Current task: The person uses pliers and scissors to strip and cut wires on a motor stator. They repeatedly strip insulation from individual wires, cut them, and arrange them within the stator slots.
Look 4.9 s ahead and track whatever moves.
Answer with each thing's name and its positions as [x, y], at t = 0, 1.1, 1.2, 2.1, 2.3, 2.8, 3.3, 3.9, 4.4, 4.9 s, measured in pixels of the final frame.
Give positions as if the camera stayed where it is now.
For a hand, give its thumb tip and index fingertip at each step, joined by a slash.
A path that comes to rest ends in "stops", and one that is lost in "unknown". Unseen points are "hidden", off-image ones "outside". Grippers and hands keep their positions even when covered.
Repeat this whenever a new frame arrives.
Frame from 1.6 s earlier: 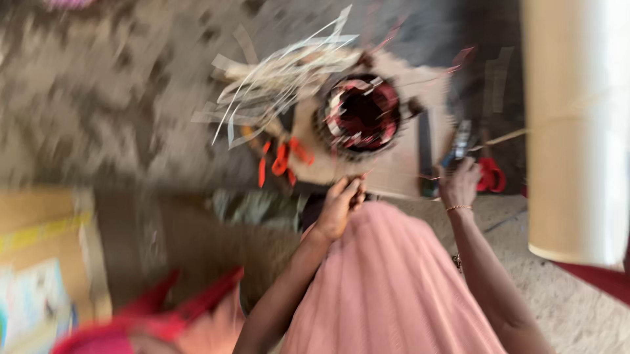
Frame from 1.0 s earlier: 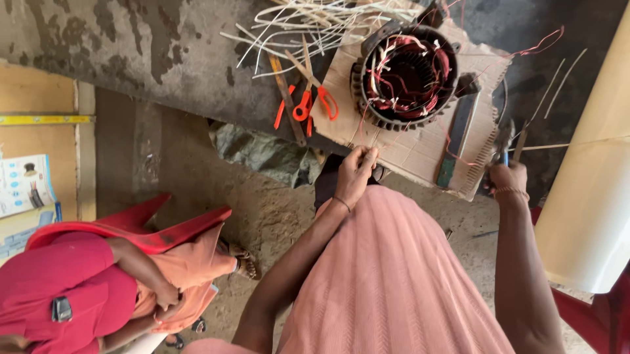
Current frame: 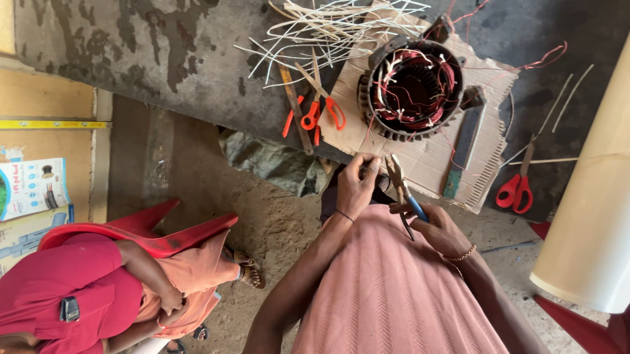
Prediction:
blue-handled pliers: [405, 194] [402, 181] [405, 180] [405, 173] [396, 175] [401, 172] [398, 172] [401, 182] stops
left hand: [378, 161]/[377, 161] [381, 158]/[373, 161] [385, 158]/[377, 161] [381, 156]/[379, 156] [371, 150]/[369, 152] [381, 152]/[377, 156] [380, 152]/[377, 152] [378, 158]/[378, 154] [381, 162]/[381, 155] [383, 162]/[381, 155]
right hand: [415, 227]/[394, 211] [421, 206]/[411, 209] [416, 213]/[409, 213] [411, 209]/[406, 205] [405, 211]/[396, 208] [408, 212]/[391, 200] [393, 186]/[395, 200] [392, 196]/[397, 200] [393, 202]/[393, 192] [392, 198]/[394, 202]

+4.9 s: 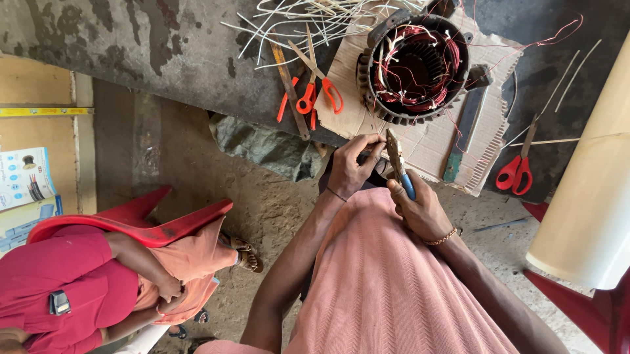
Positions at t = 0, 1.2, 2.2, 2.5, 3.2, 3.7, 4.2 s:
blue-handled pliers: [400, 169] [395, 176] [407, 179] [390, 183] [382, 165] [373, 156] [369, 153]
thin copper lead wires: [374, 128] [370, 127] [363, 126] [363, 125] [359, 124] stops
left hand: [382, 146]/[381, 139] [371, 146]/[371, 145] [360, 147]/[356, 152] [353, 145]/[344, 153] [349, 144]/[344, 145] stops
right hand: [392, 183]/[393, 186] [392, 196]/[394, 179] [411, 211]/[407, 206] [404, 214]/[384, 197] [393, 189]/[377, 180] [388, 185]/[382, 181] [388, 180]/[382, 174]

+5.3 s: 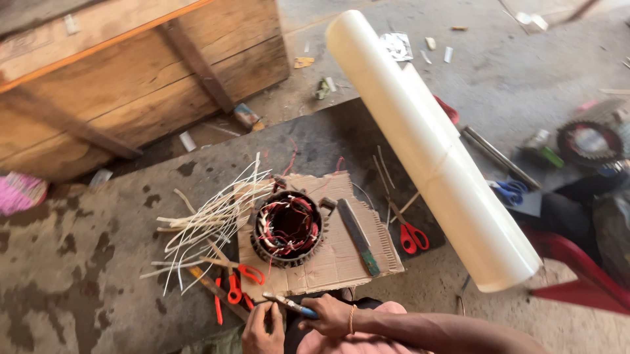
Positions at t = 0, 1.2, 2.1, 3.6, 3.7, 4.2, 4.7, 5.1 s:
blue-handled pliers: [293, 307] [364, 304] [385, 209] stops
rusty hacksaw blade: [219, 293] [211, 285] [216, 290] [374, 272] [377, 296] [345, 262] [340, 254] [328, 255]
thin copper lead wires: [270, 285] [301, 275] [301, 275] [303, 271] [301, 274] stops
left hand: [275, 306]/[272, 307] [228, 278]/[233, 275] [252, 298]/[245, 299] [321, 276]/[309, 264] [321, 276]/[317, 270] [355, 291]/[354, 291] [325, 251]/[328, 233] [295, 189]/[295, 188]
right hand: [301, 327]/[310, 315] [382, 315]/[380, 309] [384, 242]/[382, 230] [400, 295]/[375, 268] [388, 311]/[371, 292] [341, 273]/[342, 277] [330, 267]/[338, 272] [316, 268]/[324, 273]

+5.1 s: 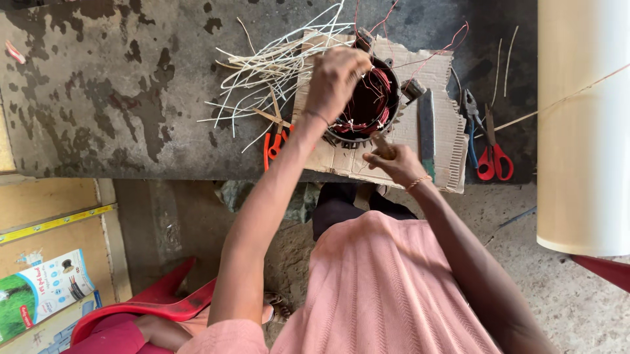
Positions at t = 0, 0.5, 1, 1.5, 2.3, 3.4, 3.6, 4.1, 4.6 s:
rusty hacksaw blade: [384, 148] [416, 161] [411, 159] [413, 161] [427, 163] [450, 137] [447, 133] [450, 138] [450, 138]
thin copper lead wires: [344, 158] [344, 158] [344, 158] [342, 141] [339, 155] [366, 161] [365, 160] [369, 156] [394, 161]
left hand: [376, 58]/[375, 57] [373, 124]/[354, 67] [333, 104]/[342, 86] [342, 139]/[341, 136] [310, 158]/[310, 144] [359, 184]/[370, 171] [373, 180]/[374, 165] [370, 178]/[372, 167] [377, 182]/[375, 172]
right hand: [364, 156]/[370, 164] [394, 166]/[395, 169] [392, 170]/[395, 170] [394, 169]/[396, 170] [414, 158]/[417, 156] [447, 155]/[444, 142] [434, 138]/[432, 128] [363, 125]/[362, 111] [403, 180]/[399, 165]

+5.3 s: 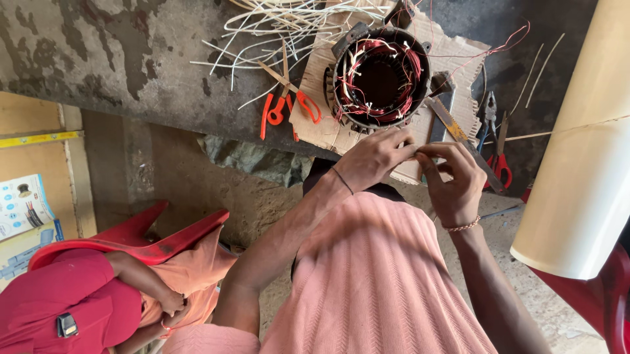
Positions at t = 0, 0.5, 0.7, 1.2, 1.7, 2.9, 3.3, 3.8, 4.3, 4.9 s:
rusty hacksaw blade: [463, 141] [463, 141] [463, 141] [463, 141] [463, 141] [459, 139] [474, 156] [456, 181] [451, 193] [460, 194]
thin copper lead wires: [415, 146] [417, 146] [418, 144] [417, 148] [412, 149] [360, 143] [358, 142] [388, 139] [398, 147] [399, 151]
left hand: [402, 154]/[413, 148] [399, 152]/[413, 143] [409, 150]/[414, 140] [399, 155]/[414, 144] [395, 155]/[409, 143] [371, 172]/[367, 153] [362, 173]/[362, 154] [372, 150]/[399, 150] [391, 155]/[397, 147] [390, 157]/[398, 151]
right hand: [420, 155]/[423, 148] [420, 147]/[426, 140] [430, 156]/[438, 140] [423, 152]/[416, 160] [415, 155]/[415, 159] [455, 132]/[461, 129] [429, 101]/[445, 95] [440, 165]/[440, 142] [390, 165]/[404, 139] [399, 176]/[415, 151]

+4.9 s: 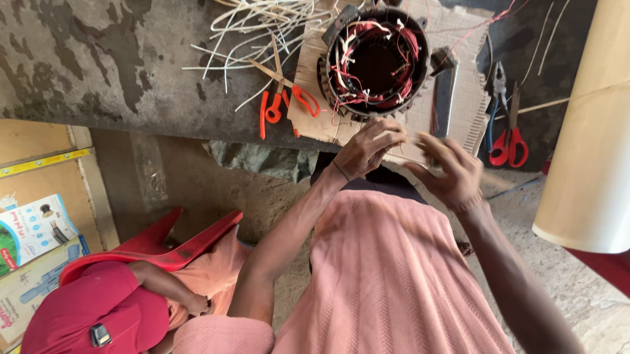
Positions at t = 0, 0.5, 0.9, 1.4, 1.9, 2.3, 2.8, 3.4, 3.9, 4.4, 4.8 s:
rusty hacksaw blade: [472, 175] [463, 173] [457, 201] [410, 170] [426, 228] [413, 211] [350, 156] [400, 217] [416, 204] [383, 182] [386, 191]
thin copper lead wires: [405, 136] [403, 143] [400, 143] [400, 142] hidden hidden hidden hidden [371, 152] [382, 152] [386, 153]
left hand: [395, 144]/[403, 136] [396, 146]/[404, 137] [395, 146]/[402, 139] [394, 147]/[396, 140] [381, 151]/[388, 148] [355, 148]/[359, 138] [350, 87]/[350, 76] [331, 123]/[333, 119] [360, 158]/[371, 156] [374, 160]/[379, 158] [375, 159]/[378, 156]
right hand: [407, 163]/[421, 135] [408, 167]/[421, 144] [404, 188]/[412, 168] [393, 166]/[404, 150] [377, 187]/[394, 174] [356, 165]/[363, 149] [332, 79]/[353, 74] [335, 161]/[361, 136] [354, 173]/[369, 160] [364, 184]/[389, 179] [382, 188]/[403, 188]

